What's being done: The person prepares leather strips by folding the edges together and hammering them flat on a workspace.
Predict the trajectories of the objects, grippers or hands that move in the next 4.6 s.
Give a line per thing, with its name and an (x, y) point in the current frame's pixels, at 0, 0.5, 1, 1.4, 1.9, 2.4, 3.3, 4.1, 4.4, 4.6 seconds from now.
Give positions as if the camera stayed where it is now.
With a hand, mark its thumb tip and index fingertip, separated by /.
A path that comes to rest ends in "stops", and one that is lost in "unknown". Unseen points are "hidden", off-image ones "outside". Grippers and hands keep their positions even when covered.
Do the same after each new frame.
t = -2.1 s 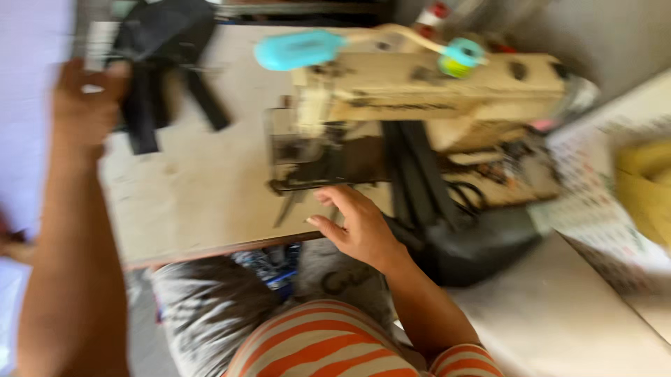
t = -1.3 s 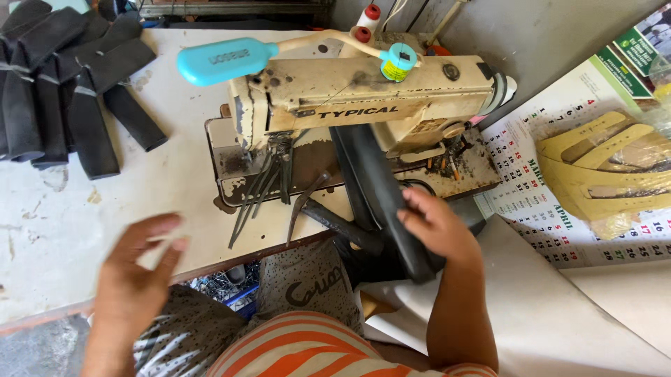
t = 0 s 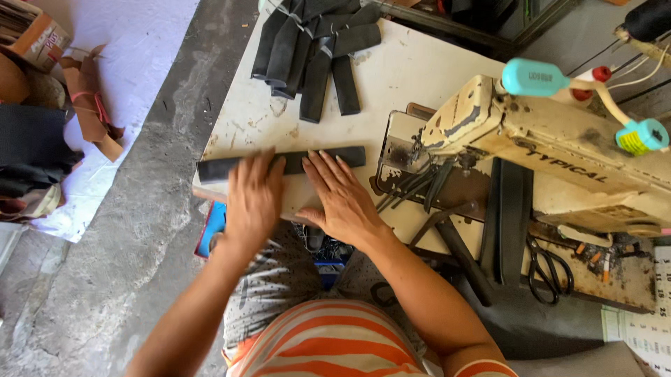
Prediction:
black leather strip: (282, 163) (282, 158) (283, 154) (289, 151) (291, 153) (295, 157) (297, 158) (301, 164) stops
left hand: (286, 174)/(288, 167) (296, 169)/(286, 160) (295, 164)/(289, 155) (296, 161)/(292, 148) (292, 154)/(288, 155) (293, 161)/(290, 152) (303, 166)/(299, 167) (292, 162)/(287, 167) (292, 165)/(292, 167) (294, 170)/(289, 172)
right hand: (296, 214)/(305, 163) (294, 199)/(303, 159) (297, 196)/(306, 156) (295, 198)/(309, 152) (298, 202)/(308, 156) (302, 203)/(311, 156) (299, 200)/(310, 155) stops

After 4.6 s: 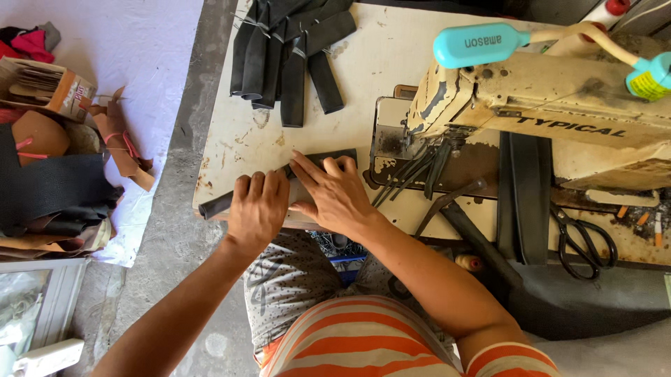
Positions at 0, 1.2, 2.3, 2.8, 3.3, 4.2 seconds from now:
black leather strip: (279, 176) (281, 174) (325, 227) (271, 242) (273, 232) (275, 198)
left hand: (281, 179)/(277, 182) (278, 173)/(273, 180) (318, 256)/(329, 236) (282, 238)/(286, 231) (281, 238)/(287, 223) (271, 198)/(273, 196)
right hand: (292, 205)/(293, 160) (295, 191)/(284, 176) (316, 244)/(282, 221) (305, 228)/(302, 179) (303, 219)/(297, 223) (301, 220)/(296, 208)

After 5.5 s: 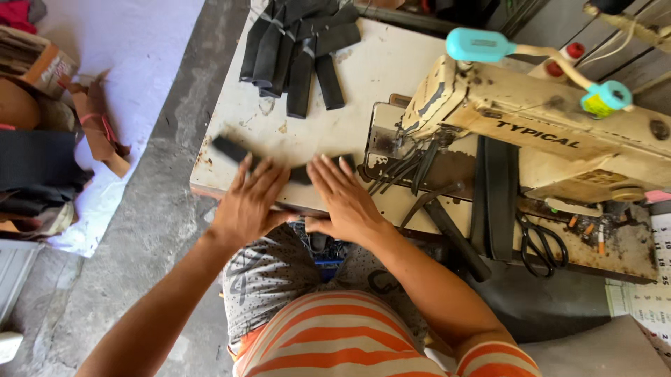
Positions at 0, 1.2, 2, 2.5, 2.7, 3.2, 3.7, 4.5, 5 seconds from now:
black leather strip: (283, 173) (285, 207) (272, 175) (266, 182) (261, 187) (264, 196) (267, 196) (273, 199) (282, 198)
left hand: (305, 221)/(289, 170) (285, 214)/(287, 205) (272, 176)/(267, 174) (258, 183)/(263, 178) (247, 186)/(251, 181) (251, 194)/(256, 190) (252, 193)/(258, 192) (262, 194)/(265, 191) (279, 195)/(282, 192)
right hand: (304, 232)/(310, 164) (309, 203)/(300, 205) (314, 197)/(307, 183) (328, 209)/(320, 172) (343, 204)/(343, 187) (335, 200)/(337, 193) (338, 191)/(343, 184) (325, 219)/(310, 191) (305, 205)/(304, 209)

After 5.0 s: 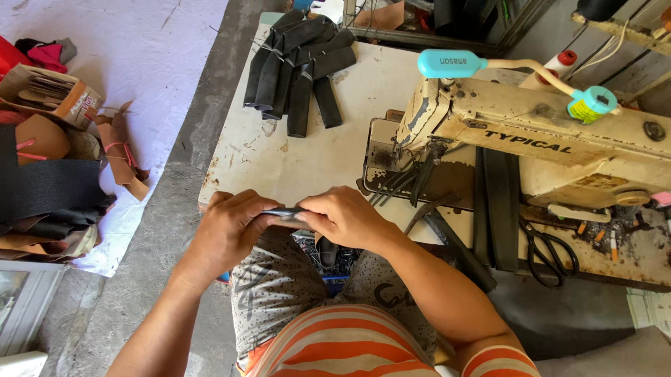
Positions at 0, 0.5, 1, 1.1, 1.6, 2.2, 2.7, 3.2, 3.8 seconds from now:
black leather strip: (278, 213) (275, 194) (276, 165) (281, 160) (272, 182) (286, 171) (286, 171) (296, 170) (295, 169)
left hand: (275, 210)/(279, 207) (277, 200)/(279, 196) (284, 182)/(273, 166) (280, 186)/(260, 183) (274, 179)/(274, 188) (280, 177)/(281, 166) (283, 189)/(293, 168) (294, 194)/(297, 173) (290, 188)/(297, 176)
right hand: (299, 219)/(300, 223) (301, 203)/(296, 204) (307, 180)/(298, 171) (308, 176)/(301, 163) (300, 201)/(288, 175) (304, 167)/(302, 160) (316, 185)/(301, 165) (330, 169)/(307, 161) (438, 253)/(455, 234)

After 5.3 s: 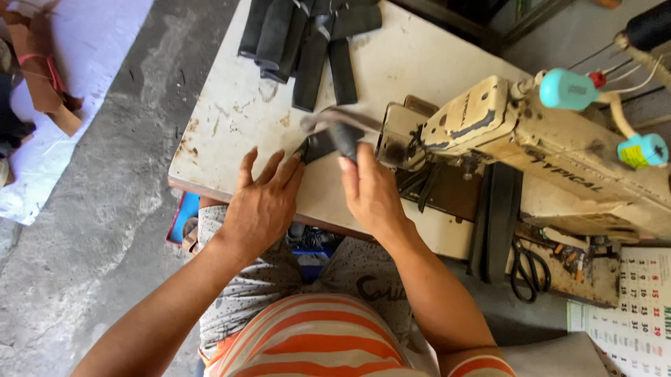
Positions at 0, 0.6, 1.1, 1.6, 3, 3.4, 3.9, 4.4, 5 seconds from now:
hammer with black handle: (347, 145) (335, 152) (353, 154) (341, 167) (348, 185) (336, 169) (326, 154) (346, 178) (344, 190)
left hand: (289, 198)/(302, 168) (287, 198)/(299, 171) (287, 198)/(297, 174) (289, 197)/(300, 175) (321, 206)/(303, 170) (319, 204)/(304, 173) (321, 215)/(311, 184) (316, 225)/(314, 190) (319, 215)/(297, 163)
right hand: (335, 172)/(344, 163) (333, 173)/(347, 162) (338, 179)/(347, 176) (335, 190)/(350, 186) (347, 204)/(358, 198) (333, 188)/(347, 179) (324, 173)/(340, 164) (354, 192)/(356, 180) (338, 210)/(349, 201)

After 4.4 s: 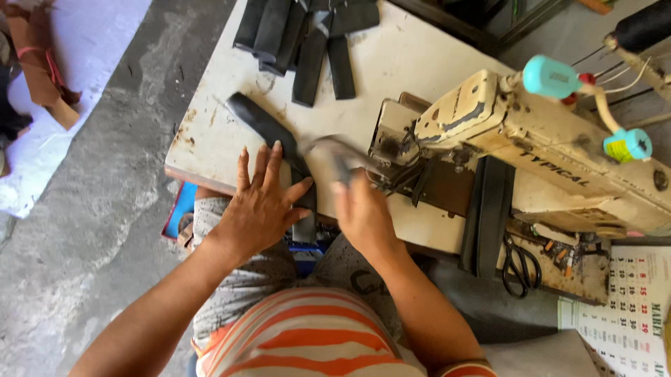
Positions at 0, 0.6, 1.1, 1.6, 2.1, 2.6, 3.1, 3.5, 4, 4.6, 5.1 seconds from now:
black leather strip: (291, 155) (292, 157) (293, 157) (291, 157) (293, 162) (269, 172) (267, 187) (302, 209) (294, 204) (289, 205) (290, 215)
hammer with black handle: (341, 170) (339, 181) (343, 194) (330, 195) (363, 154) (355, 170) (372, 143) (375, 150) stops
left hand: (310, 216)/(309, 181) (314, 205)/(293, 154) (313, 208)/(294, 158) (310, 209)/(293, 155) (316, 213)/(302, 152) (278, 179)/(279, 168) (277, 193)/(271, 179) (297, 211)/(295, 199) (291, 219)/(299, 201) (288, 216)/(290, 200) (268, 232)/(282, 206)
right hand: (348, 182)/(351, 172) (332, 200)/(344, 193) (338, 212)/(355, 199) (331, 205)/(348, 213) (356, 171)/(365, 163) (373, 203)/(375, 170) (374, 163)/(380, 159) (323, 222)/(319, 208) (337, 210)/(326, 199) (339, 180)/(328, 203) (339, 178)/(306, 211)

